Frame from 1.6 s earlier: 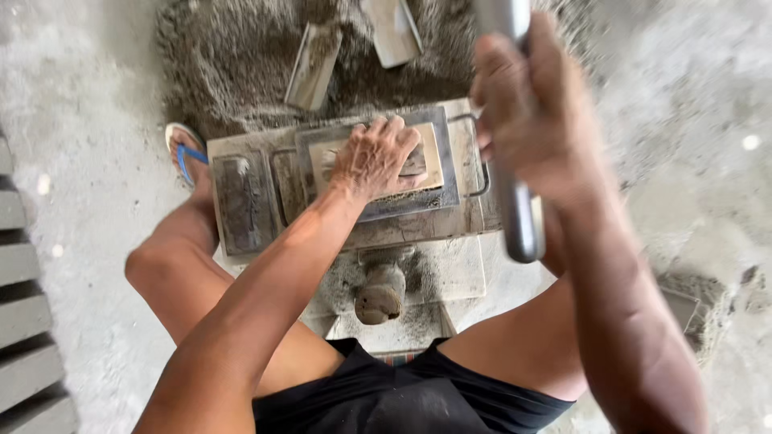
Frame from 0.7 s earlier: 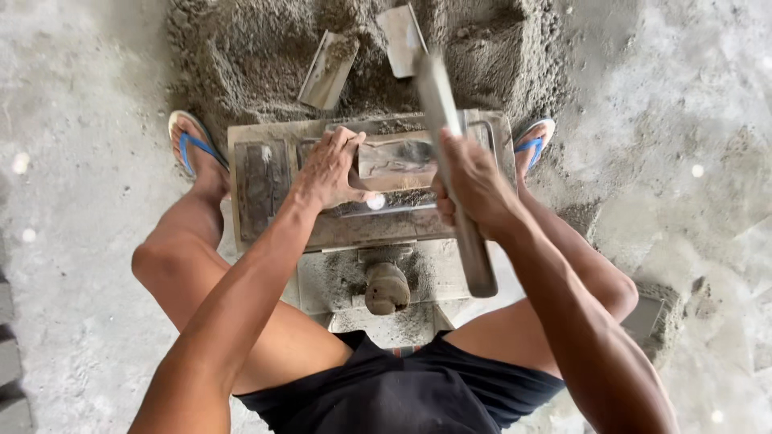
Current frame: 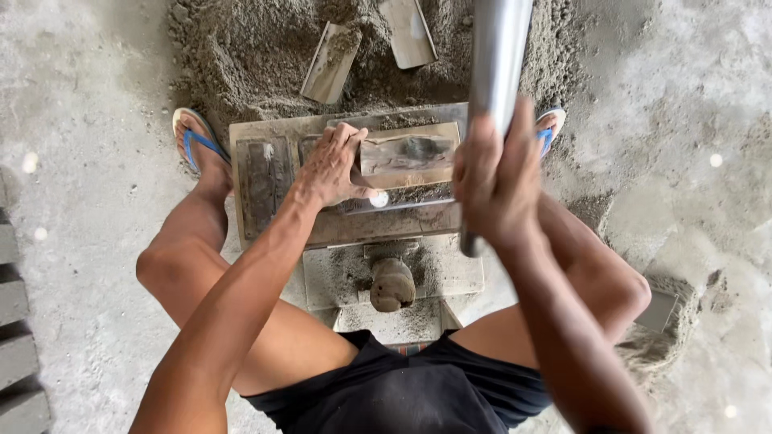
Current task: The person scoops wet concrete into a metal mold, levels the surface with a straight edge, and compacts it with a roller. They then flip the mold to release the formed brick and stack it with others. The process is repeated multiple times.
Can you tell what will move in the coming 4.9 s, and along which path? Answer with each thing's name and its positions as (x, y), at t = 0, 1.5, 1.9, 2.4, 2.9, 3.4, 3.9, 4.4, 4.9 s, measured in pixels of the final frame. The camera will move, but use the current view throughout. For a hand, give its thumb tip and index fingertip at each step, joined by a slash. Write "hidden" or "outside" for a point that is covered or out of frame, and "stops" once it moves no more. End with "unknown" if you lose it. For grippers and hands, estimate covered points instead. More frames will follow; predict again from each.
steel pipe roller: (492, 102) (488, 133) (478, 155) stops
wooden tamper block: (401, 157) (411, 154) (273, 133) (172, 333) (207, 316) (240, 301) stops
flat metal scraper: (657, 310) (657, 310) (657, 310) (657, 310) (657, 310) (657, 310) (654, 305) (649, 328) (545, 299)
left hand: (375, 205)/(364, 138) (429, 182)/(420, 145) (312, 158)/(276, 110) (206, 321)/(174, 315) (241, 162)/(235, 140) (416, 216)/(395, 173) (664, 230)/(641, 222) (657, 267)/(635, 259) (655, 277)/(641, 271)
right hand: (478, 143)/(486, 122) (477, 156)/(464, 148) (315, 144)/(284, 121) (193, 319)/(188, 302) (303, 197)/(311, 180) (422, 187)/(403, 156) (659, 275)/(657, 281) (666, 345)/(673, 343) (556, 296)/(548, 295)

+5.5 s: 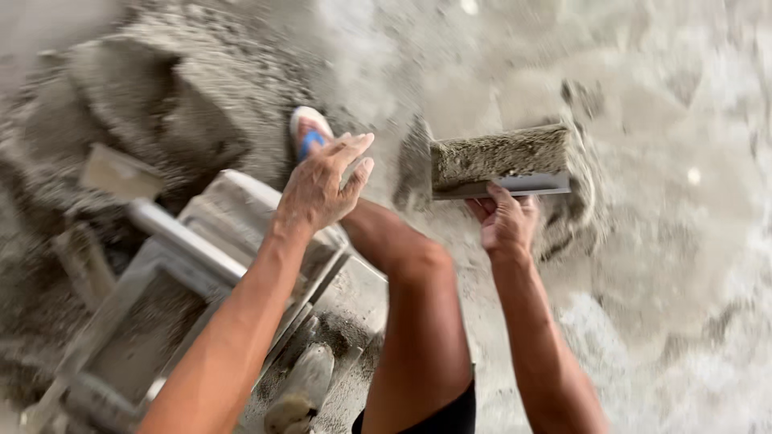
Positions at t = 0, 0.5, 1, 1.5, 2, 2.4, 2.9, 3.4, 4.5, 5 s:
flat metal scraper: (499, 165) (188, 314) (125, 248) (144, 324) (153, 247) (184, 273) (94, 398) (158, 260) (27, 387) (510, 186)
left hand: (371, 167)/(375, 144) (73, 377)/(63, 347) (12, 433)/outside (82, 367)/(70, 331) (83, 373)/(57, 348) (60, 383)/(39, 354) outside (81, 382)/(64, 351) outside (475, 173)/(479, 166)
right hand: (492, 188)/(508, 187) (203, 339)/(220, 320) (162, 237)/(159, 208) (167, 322)/(165, 260) (177, 241)/(170, 213) (210, 269)/(224, 245) (127, 387)/(118, 342) (192, 251)/(207, 230) (107, 343)/(136, 362) (516, 211)/(527, 188)

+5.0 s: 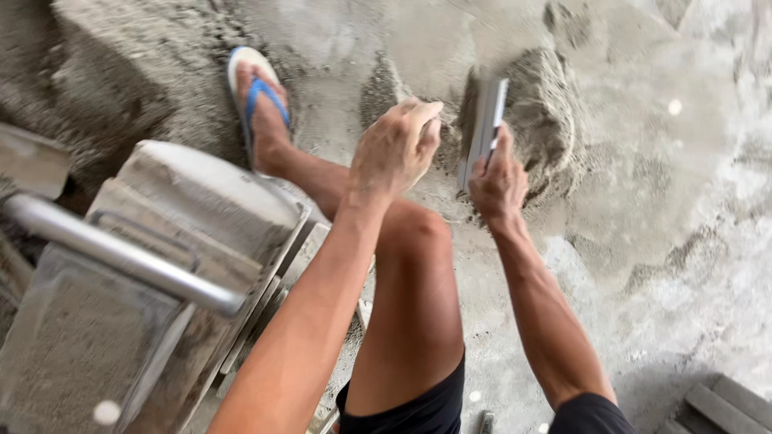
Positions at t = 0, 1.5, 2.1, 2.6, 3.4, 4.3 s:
steel pipe roller: (124, 253) (124, 253) (176, 234) (194, 230) (94, 413) outside
metal press lid with handle: outside outside (102, 340) (102, 335) (104, 349) (107, 349)
flat metal scraper: (482, 133) hidden (446, 158) stops
left hand: (439, 126)/(443, 114) outside (107, 368)/(64, 352) (112, 358)/(65, 338) (110, 420)/(16, 399) (123, 412)/(31, 393)
right hand: (490, 160)/(501, 131) (87, 341)/(81, 311) (186, 253)/(205, 247) (232, 251)/(239, 233) outside outside

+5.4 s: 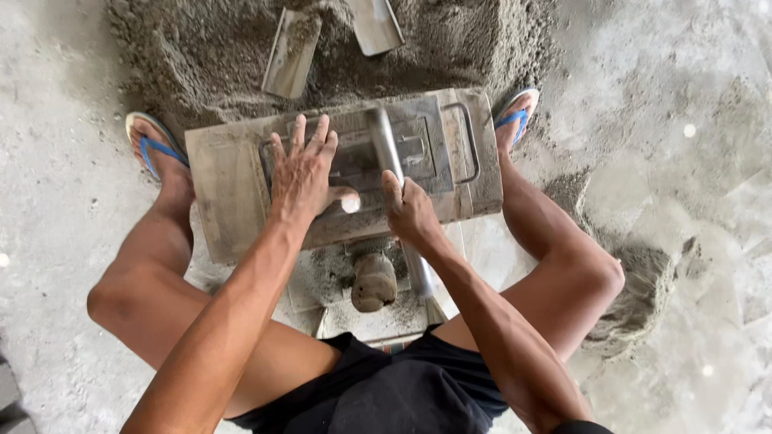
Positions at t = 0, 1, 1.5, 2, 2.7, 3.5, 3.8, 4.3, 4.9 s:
steel pipe roller: (401, 199) (474, 136) stops
metal brick mold with handles: (367, 157) (371, 159) (373, 212) (362, 159) (382, 270) (378, 259) stops
metal press lid with handle: (367, 157) (371, 164) (378, 225) (362, 172) (391, 313) (389, 298) (392, 304) (302, 220) (236, 181)
left hand: (358, 202)/(333, 141) (272, 134)/(274, 155) (270, 216)/(285, 234) (293, 97)/(285, 120) (304, 261)/(310, 270) (409, 338)/(386, 297) (417, 339)/(407, 297) (305, 231)/(282, 214) (255, 213)/(240, 207)
right hand: (386, 180)/(389, 209) (476, 151)/(483, 137) (442, 138)/(437, 138) (460, 155)/(448, 164) (461, 243)/(459, 250) (458, 321)/(444, 301) (447, 333)/(440, 306) (313, 232)/(296, 205) (346, 203)/(329, 168)

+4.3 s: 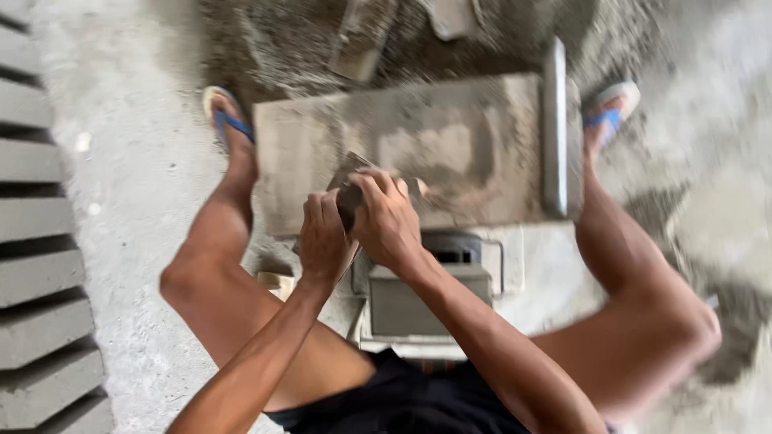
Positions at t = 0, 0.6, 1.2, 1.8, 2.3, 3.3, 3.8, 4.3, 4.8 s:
metal press lid with handle: (356, 205) (297, 160) (307, 153) stops
gray concrete brick: (428, 301) (428, 301) (431, 302) outside hidden outside outside outside outside
left hand: (359, 216)/(338, 195) (313, 191)/(299, 184) (348, 270)/(378, 273) outside unknown
right hand: (367, 217)/(354, 187) (406, 191)/(393, 152) (489, 278)/(474, 281) outside unknown

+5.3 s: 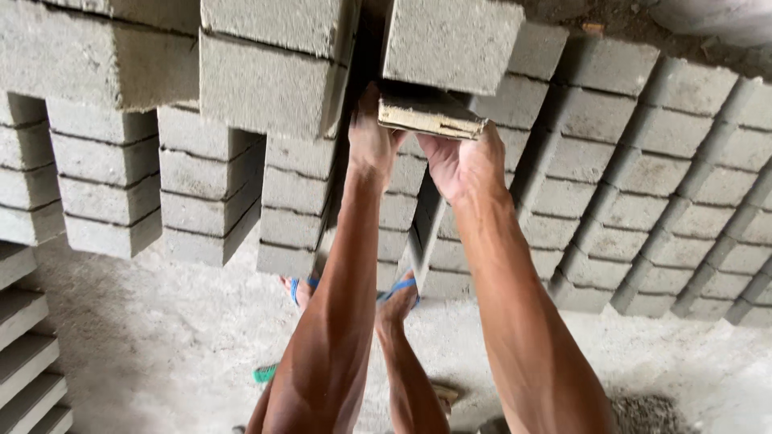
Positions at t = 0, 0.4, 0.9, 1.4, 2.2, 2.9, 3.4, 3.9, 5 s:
dark rectangular base plate: (432, 115) outside outside outside outside outside outside outside hidden
left hand: (377, 94)/(383, 87) outside outside outside outside outside outside outside outside
right hand: (467, 115)/(452, 106) outside outside outside outside outside outside outside outside

